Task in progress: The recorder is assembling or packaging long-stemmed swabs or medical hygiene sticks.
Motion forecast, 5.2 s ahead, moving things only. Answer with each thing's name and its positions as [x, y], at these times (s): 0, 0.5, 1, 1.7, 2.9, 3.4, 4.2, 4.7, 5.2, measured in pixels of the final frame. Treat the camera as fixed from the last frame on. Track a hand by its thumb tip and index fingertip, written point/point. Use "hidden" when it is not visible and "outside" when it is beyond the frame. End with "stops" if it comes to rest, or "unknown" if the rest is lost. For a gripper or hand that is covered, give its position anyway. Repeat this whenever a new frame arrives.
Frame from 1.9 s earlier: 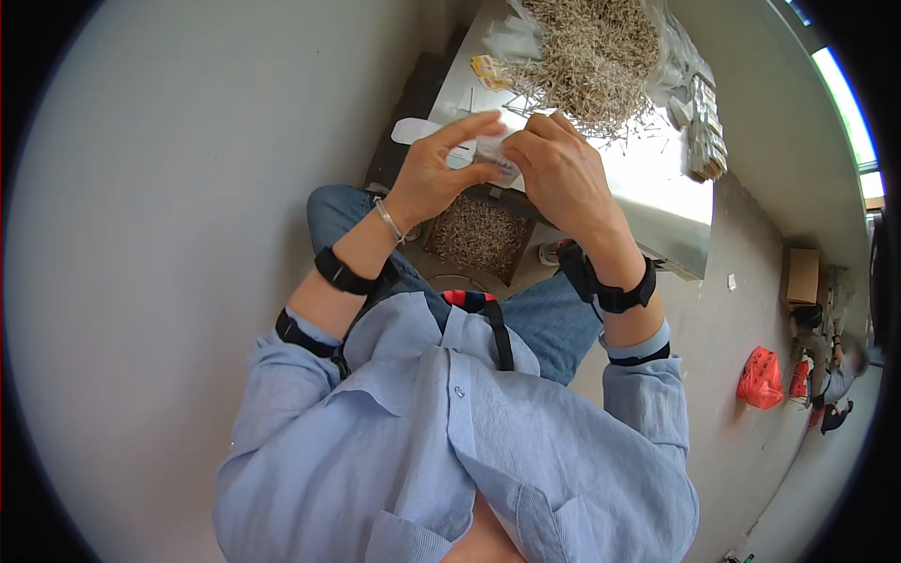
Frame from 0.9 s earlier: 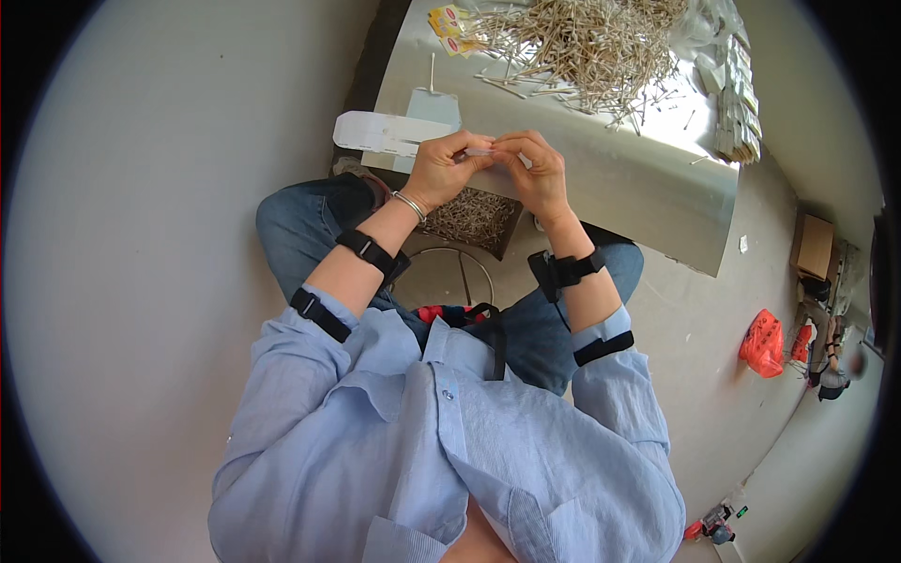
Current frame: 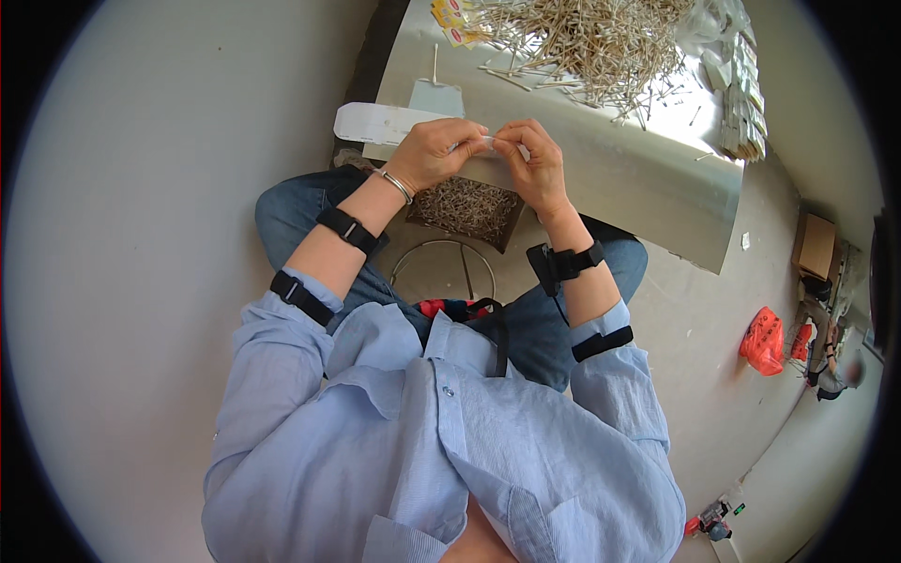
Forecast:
left hand: [479, 144]/[480, 135] [491, 147]/[487, 144] [486, 157]/[484, 161] [478, 148]/[482, 150] [488, 151]/[487, 145] [488, 162]/[489, 157] [485, 160]/[480, 161] [484, 152]/[483, 154] [488, 149]/[491, 143]
right hand: [498, 144]/[500, 141] [494, 146]/[496, 145] [493, 162]/[494, 157] [497, 159]/[486, 150] [493, 158]/[490, 143] [496, 159]/[494, 149] [494, 170]/[492, 163] [500, 161]/[492, 153] [501, 158]/[503, 143]

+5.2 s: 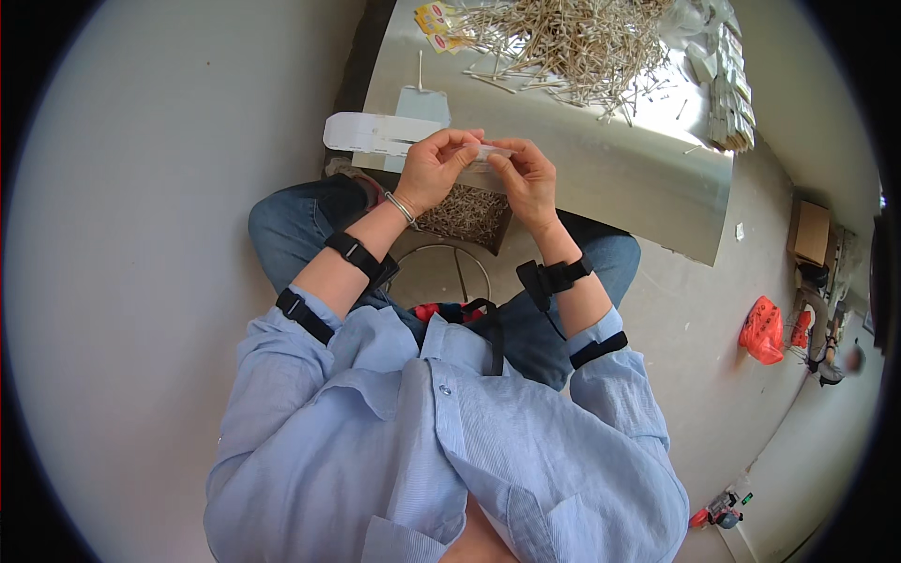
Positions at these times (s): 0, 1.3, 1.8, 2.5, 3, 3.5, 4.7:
filled swab packet with yellow label: [483, 156] [488, 156] [480, 158] [482, 153] [491, 162] [492, 184] [531, 248]
left hand: [477, 151]/[479, 146] [486, 147]/[483, 147] [480, 160]/[482, 144] [470, 144]/[473, 137] [490, 142]/[491, 134] [491, 153]/[492, 143] [578, 302]/[541, 256]
right hand: [490, 160]/[491, 145] [500, 156]/[504, 148] [492, 162]/[487, 145] [494, 156]/[492, 142] [500, 143]/[501, 139] [500, 155]/[502, 154] [543, 217]/[519, 197]

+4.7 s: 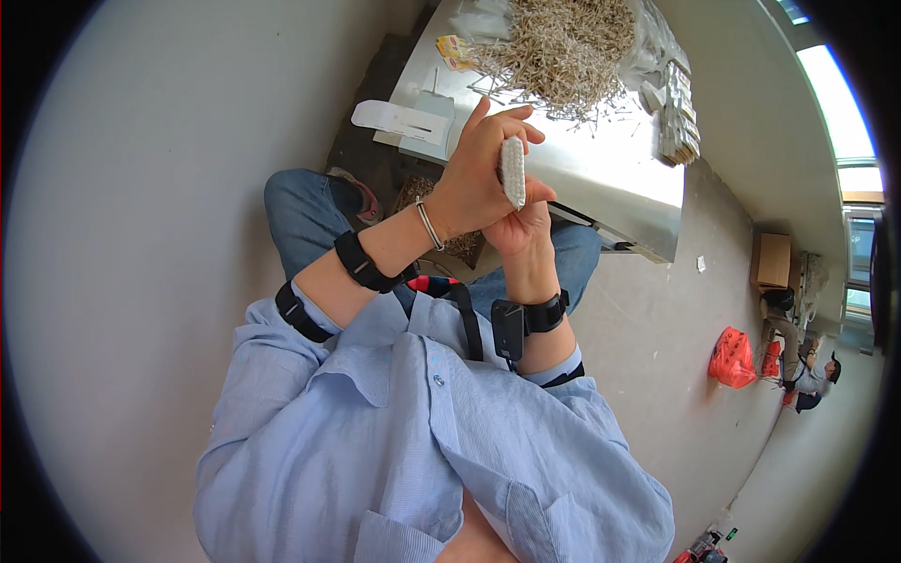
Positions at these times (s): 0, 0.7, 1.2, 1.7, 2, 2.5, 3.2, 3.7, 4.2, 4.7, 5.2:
filled swab packet with yellow label: [512, 172] [483, 174] [481, 181] [496, 164] [494, 132] [495, 104] [491, 116] [492, 119] [488, 117] [490, 121] [530, 116]
left hand: [551, 204]/[521, 146] [437, 131]/[510, 188] [489, 191]/[514, 157] [498, 173]/[496, 142] [487, 140]/[491, 127] [488, 123]/[489, 121] [483, 141]/[486, 137] [479, 140]/[483, 141] [476, 140]/[482, 139] [474, 139]/[483, 135] [485, 108]/[487, 114]
right hand: [521, 162]/[503, 149] [497, 194]/[501, 177] [474, 241]/[466, 228] [493, 156]/[495, 155] [503, 123]/[495, 123] [495, 120]/[495, 117] [491, 140]/[492, 134] [489, 145]/[490, 142] [488, 142]/[491, 143] [488, 142]/[488, 142] [519, 139]/[518, 128]

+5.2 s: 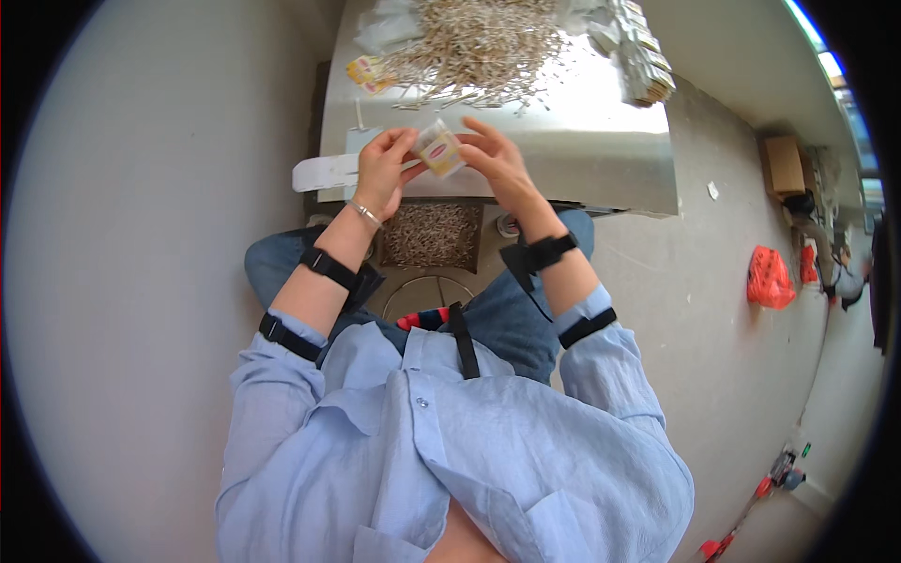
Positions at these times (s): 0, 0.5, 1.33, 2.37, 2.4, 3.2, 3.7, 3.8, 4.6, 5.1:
filled swab packet with yellow label: [439, 148] [462, 137] [517, 123] [644, 114] [642, 111] stops
empty clear plastic bag: hidden hidden hidden hidden hidden [398, 36] [379, 70] [366, 93] [284, 168] [291, 183]
left hand: [411, 132]/[417, 134] [417, 125]/[429, 128] [440, 147]/[441, 140] [426, 194]/[423, 191] [425, 193]/[422, 191] [458, 197]/[455, 194] [408, 143]/[420, 141] [345, 120]/[364, 112] [282, 179]/[274, 173] [288, 186]/[273, 183]
right hand: [458, 150]/[456, 133] [479, 148]/[474, 135] [520, 141]/[520, 132] [629, 126]/[637, 129] [628, 125]/[636, 128] [413, 41]/[408, 29] [397, 46]/[391, 49] [382, 75]/[376, 77] [289, 160]/[295, 168] [291, 160]/[299, 168]

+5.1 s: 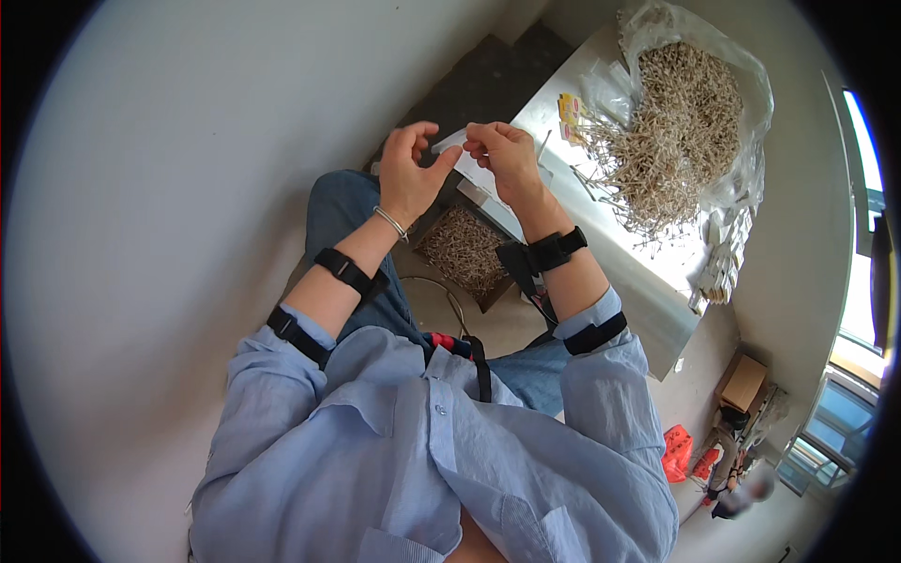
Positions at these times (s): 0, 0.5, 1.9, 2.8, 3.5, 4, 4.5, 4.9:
empty clear plastic bag: [449, 144] [433, 126] [437, 141] [444, 127] [440, 140] [439, 143] [449, 143] [449, 143]
single wooden cotton swab: [543, 144] [543, 144] [543, 144] [543, 144] [543, 144] [553, 166] [560, 185] hidden
left hand: [446, 144]/[437, 129] [436, 142]/[439, 142] [438, 150]/[431, 139] [455, 143]/[443, 136] [450, 151]/[421, 145] [446, 155]/[413, 143] [524, 211]/[549, 182] [551, 200]/[568, 175]
right hand: [469, 126]/[468, 139] [448, 138]/[449, 147] [453, 135]/[450, 133] [476, 130]/[472, 127] [467, 140]/[468, 141] [502, 151]/[516, 146] [559, 207]/[566, 202] [562, 198]/[576, 188]

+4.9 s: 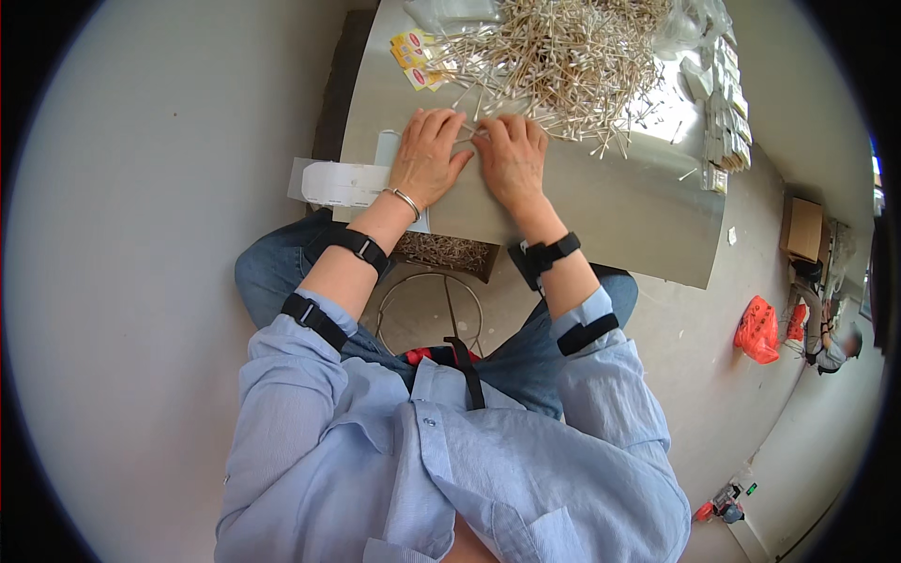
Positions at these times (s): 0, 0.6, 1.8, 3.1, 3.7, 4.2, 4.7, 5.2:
small bunch of cotton swabs: [470, 131] [474, 173] [424, 182] [420, 181] [426, 182] [421, 186] [419, 187] [408, 187]
single wooden cotton swab: hidden hidden [540, 167] [540, 167] [540, 167] [463, 169] [448, 181] [451, 180]
single wooden cotton swab: hidden hidden hidden [461, 187] [461, 187] [461, 187] [461, 190] [466, 213]
left hand: [464, 154]/[463, 117] [450, 190]/[447, 181] [438, 182]/[423, 140] [428, 191]/[413, 157] [427, 203]/[425, 176] [427, 201]/[422, 162] [426, 200]/[420, 160] [418, 201]/[399, 140]
right hand: [477, 143]/[484, 123] [498, 183]/[504, 144] [450, 193]/[443, 178] [492, 170]/[500, 162] [483, 212]/[486, 201] [478, 168]/[478, 163] [478, 207]/[481, 188] [489, 216]/[491, 210]

